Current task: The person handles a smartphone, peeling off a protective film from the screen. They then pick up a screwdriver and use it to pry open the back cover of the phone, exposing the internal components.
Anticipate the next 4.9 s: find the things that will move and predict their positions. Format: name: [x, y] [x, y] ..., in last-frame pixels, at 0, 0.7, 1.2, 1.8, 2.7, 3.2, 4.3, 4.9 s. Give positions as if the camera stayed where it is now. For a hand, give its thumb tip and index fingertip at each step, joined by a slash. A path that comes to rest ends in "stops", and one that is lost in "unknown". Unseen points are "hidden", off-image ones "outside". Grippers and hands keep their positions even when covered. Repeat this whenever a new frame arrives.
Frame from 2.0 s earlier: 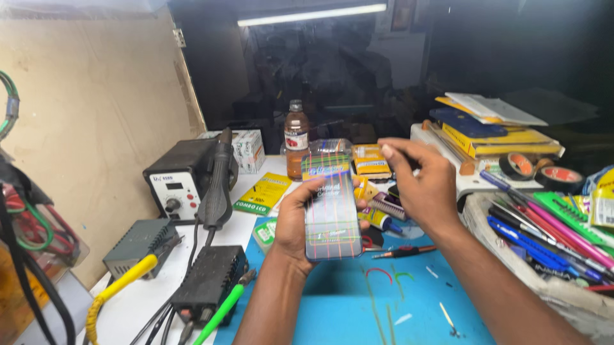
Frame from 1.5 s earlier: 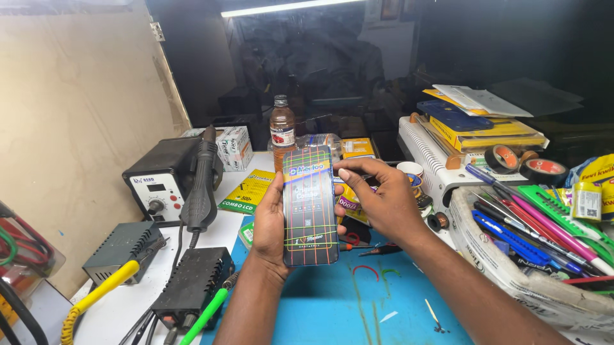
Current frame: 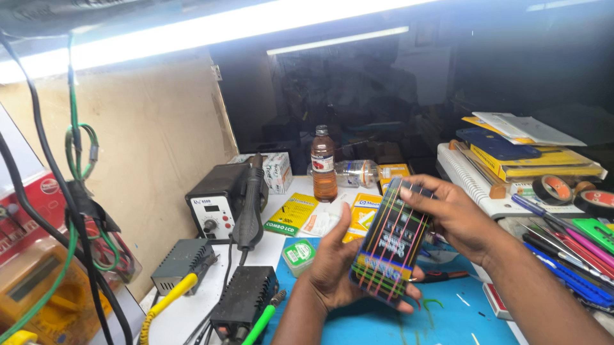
smartphone with grid-printed screen film: [392, 241] [417, 226] [432, 228] [423, 220] [386, 226] [404, 223] [327, 207] [357, 213]
green rubber band: hidden hidden hidden hidden hidden hidden [355, 269] [388, 206]
left hand: [340, 207]/[412, 238] [317, 128]/[315, 136] [278, 138]/[257, 155] [272, 140]/[262, 165] [318, 213]/[319, 217] [392, 173]/[426, 204] [311, 186]/[338, 191] [332, 191]/[378, 205]
right hand: [405, 191]/[396, 192] [418, 179]/[420, 178] [425, 208]/[439, 206] [413, 211]/[429, 204] [384, 186]/[395, 185] [411, 172]/[409, 174] [368, 261]/[366, 265] [388, 205]/[386, 213]

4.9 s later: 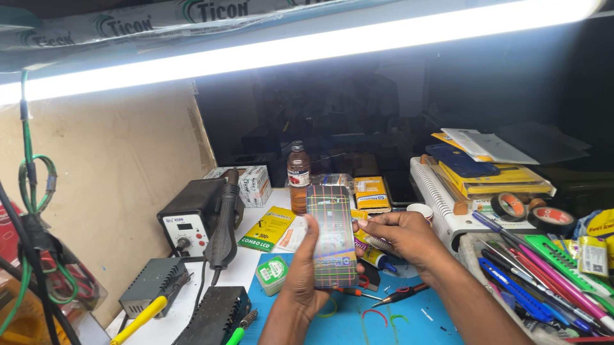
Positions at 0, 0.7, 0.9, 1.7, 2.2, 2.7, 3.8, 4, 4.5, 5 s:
smartphone with grid-printed screen film: [332, 237] [357, 232] [332, 231] [357, 227] [317, 217] [315, 229] [339, 228] [330, 240] [321, 237] [315, 236]
green rubber band: [365, 226] [390, 215] [354, 236] [387, 190] [313, 236] hidden hidden hidden hidden hidden
left hand: [307, 216]/[354, 227] [346, 269]/[345, 230] [342, 257]/[345, 236] [347, 260]/[335, 218] [318, 245]/[292, 211] [329, 245]/[336, 211] [340, 267]/[341, 228] [338, 261]/[340, 227] [288, 223]/[339, 222] [287, 229]/[329, 221]
right hand: [364, 226]/[363, 233] [401, 193]/[370, 211] [364, 223]/[349, 242] [461, 155]/[391, 179] [325, 269]/[328, 246] [400, 178]/[387, 210] [335, 244]/[338, 234] [346, 233]/[349, 225] [349, 228]/[350, 225] [341, 237]/[339, 234]

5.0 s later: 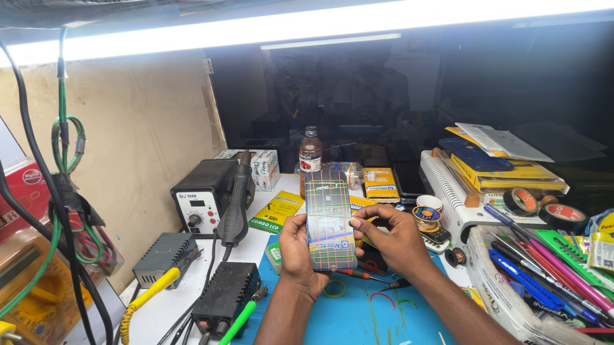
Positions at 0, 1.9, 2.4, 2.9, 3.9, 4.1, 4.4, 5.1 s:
smartphone with grid-printed screen film: [330, 221] [326, 223] [322, 219] [326, 223] [344, 232] [348, 235] [351, 234] [346, 235]
left hand: [303, 213]/[345, 208] [301, 212]/[340, 210] [299, 211]/[335, 207] [300, 213]/[337, 209] [319, 212]/[367, 226] [323, 221]/[368, 228] [330, 223]/[370, 229] [323, 213]/[368, 221]

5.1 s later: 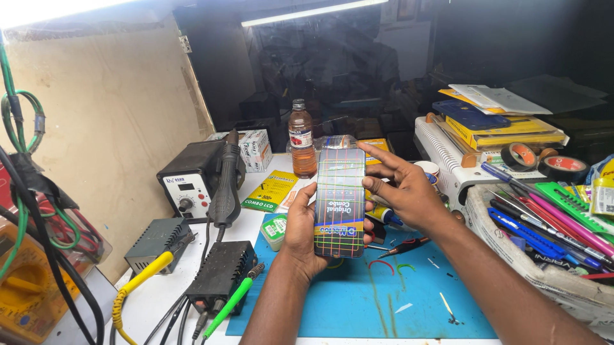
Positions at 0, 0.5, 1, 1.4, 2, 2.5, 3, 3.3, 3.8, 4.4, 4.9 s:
smartphone with grid-printed screen film: [340, 202] [341, 203] [350, 211] [344, 221] [345, 224] [345, 225] [344, 227] [346, 223] [342, 224] [343, 225] [340, 220]
left hand: [314, 182]/[361, 187] [315, 181]/[362, 186] [315, 184]/[368, 191] [316, 179]/[376, 194] [320, 179]/[379, 198] [321, 181]/[380, 200] [318, 180]/[376, 204] [320, 187]/[375, 201] [318, 184]/[373, 201] [316, 186]/[372, 201] [313, 185]/[364, 196]
right hand: [364, 183]/[361, 145] [364, 180]/[361, 146] [369, 172]/[361, 156] [368, 174]/[358, 163] [370, 170]/[363, 167] [370, 170]/[363, 169] [368, 175]/[360, 173] [368, 171]/[362, 170] [367, 173]/[357, 169] [361, 180]/[354, 171] [366, 182]/[354, 164]

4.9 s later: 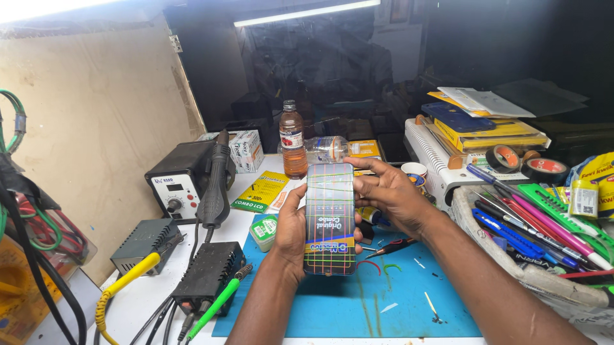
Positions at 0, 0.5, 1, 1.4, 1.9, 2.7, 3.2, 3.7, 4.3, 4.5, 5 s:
smartphone with grid-printed screen film: [330, 218] [331, 220] [339, 211] [340, 209] [331, 208] [329, 208] [335, 212] [336, 208] stops
left hand: [304, 184]/[354, 195] [304, 186]/[353, 196] [303, 182]/[358, 195] [316, 186]/[364, 198] [307, 183]/[355, 194] [304, 194]/[353, 197] [309, 194]/[357, 201] [313, 193]/[356, 194] [305, 193]/[351, 195] [306, 191]/[350, 194] [309, 189]/[352, 192]
right hand: [356, 181]/[345, 164] [351, 181]/[344, 164] [357, 172]/[356, 161] [359, 170]/[358, 158] [353, 186]/[347, 153] [354, 186]/[348, 154] [355, 179]/[351, 160] [356, 175]/[354, 160] [351, 191]/[350, 154] stops

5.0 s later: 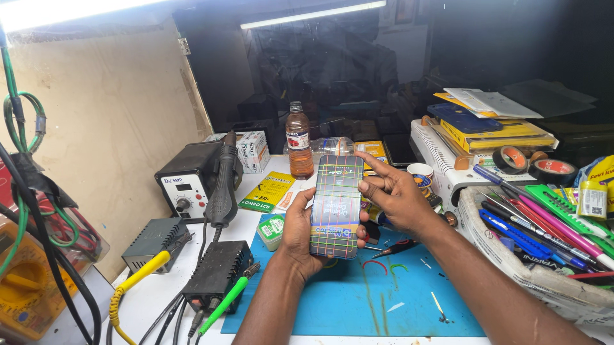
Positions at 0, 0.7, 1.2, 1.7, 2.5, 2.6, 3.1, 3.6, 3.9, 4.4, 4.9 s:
smartphone with grid-printed screen film: [337, 206] [337, 207] [334, 207] [310, 198] [345, 186] [349, 196] [321, 204] [287, 201] [293, 200] [314, 199] [330, 208]
yellow-green rubber band: [329, 263] [329, 263] [329, 263] [329, 263] [329, 263] [329, 263] [329, 263] [324, 260] [372, 180] [364, 174] [390, 151]
left hand: [315, 189]/[358, 192] [314, 189]/[357, 195] [312, 184]/[358, 192] [262, 182]/[319, 178] [274, 177]/[359, 182] [279, 175]/[369, 184] [318, 181]/[344, 192] [260, 171]/[300, 176] [245, 176]/[305, 173] [274, 170]/[339, 176] [338, 216]/[348, 195]
right hand: [359, 185]/[357, 153] [361, 180]/[354, 155] [357, 191]/[355, 153] [352, 182]/[347, 195] [384, 157]/[373, 161] [383, 153]/[371, 159] [362, 168]/[358, 173] [332, 264]/[335, 261] [366, 182]/[369, 183] [361, 176]/[357, 188] [422, 142]/[401, 148]

